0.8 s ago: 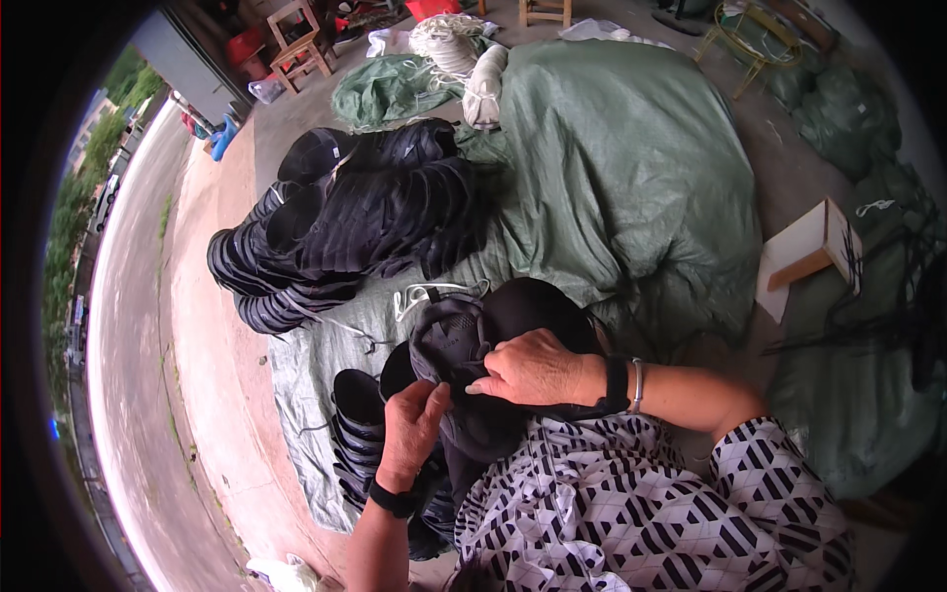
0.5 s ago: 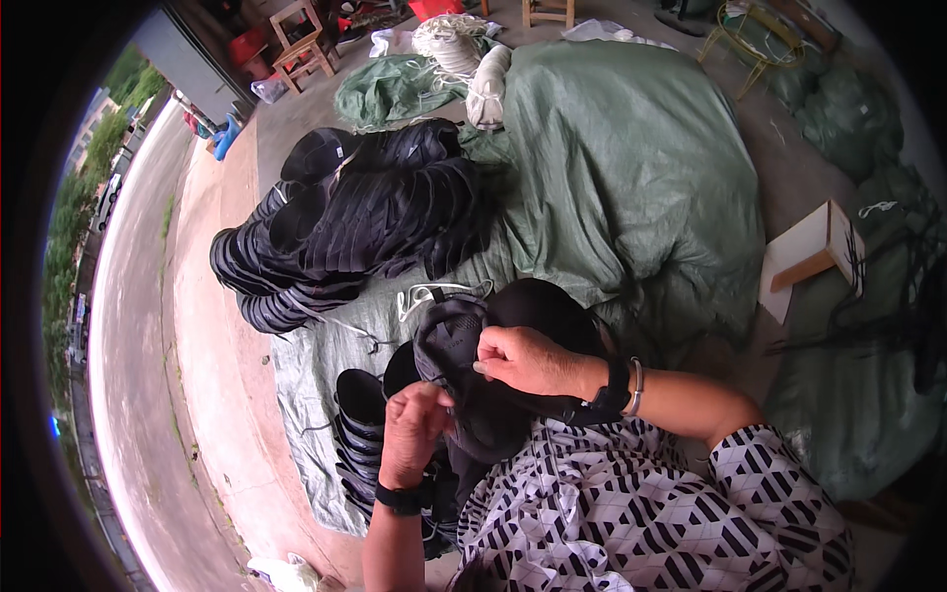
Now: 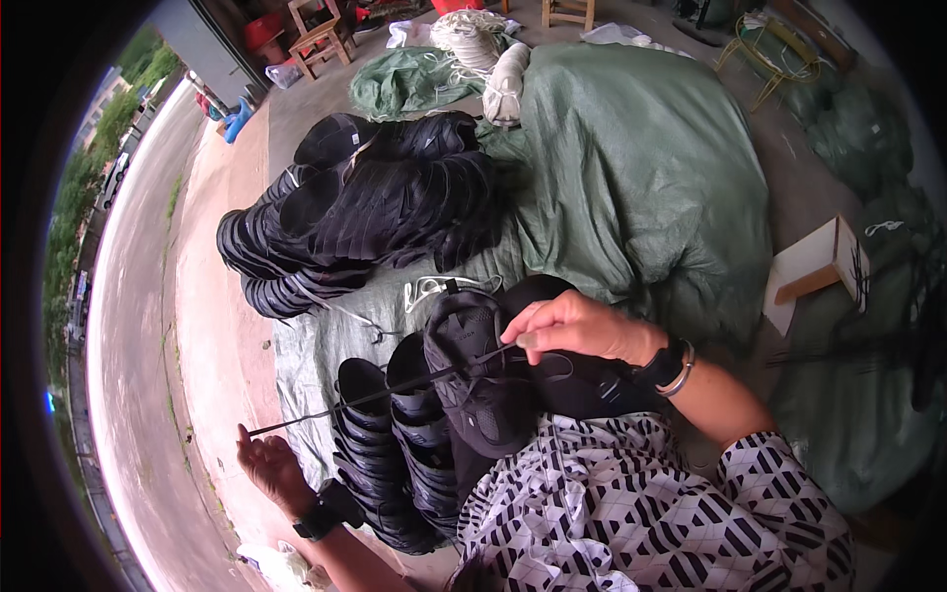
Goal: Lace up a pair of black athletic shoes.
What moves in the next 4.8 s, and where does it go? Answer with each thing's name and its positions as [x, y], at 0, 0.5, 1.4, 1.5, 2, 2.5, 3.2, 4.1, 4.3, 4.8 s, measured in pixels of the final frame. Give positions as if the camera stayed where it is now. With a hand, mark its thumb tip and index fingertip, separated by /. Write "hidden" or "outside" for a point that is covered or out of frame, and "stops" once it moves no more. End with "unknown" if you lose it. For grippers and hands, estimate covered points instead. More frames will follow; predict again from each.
black shoelace: [462, 367] [476, 364] [488, 362] [488, 360] [492, 363] [483, 365] [476, 360] [488, 368] [484, 370] [478, 371]
left hand: [239, 443]/[239, 422] [227, 474]/[228, 461] [462, 382]/[446, 387] [459, 379]/[450, 391] [466, 372]/[437, 368] [433, 380]/[429, 388] [354, 371]/[357, 370] [426, 383]/[430, 376] [441, 388]/[446, 389] [443, 384]/[444, 400]
right hand: [524, 342]/[525, 356] [742, 216]/[744, 238] [544, 404]/[548, 397] [537, 355]/[534, 350] [578, 289]/[579, 290] [537, 338]/[545, 333] [516, 324]/[512, 313] [520, 342]/[518, 338] [514, 354]/[517, 351] [507, 360]/[512, 358]

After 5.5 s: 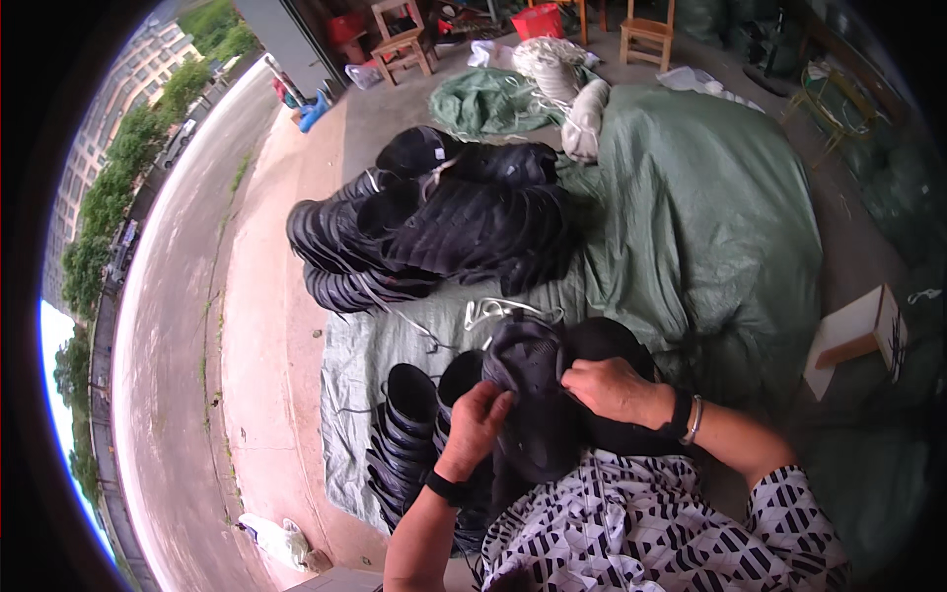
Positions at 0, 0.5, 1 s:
left hand: [511, 398]/[504, 403] [510, 396]/[519, 377] [500, 399]/[509, 392]

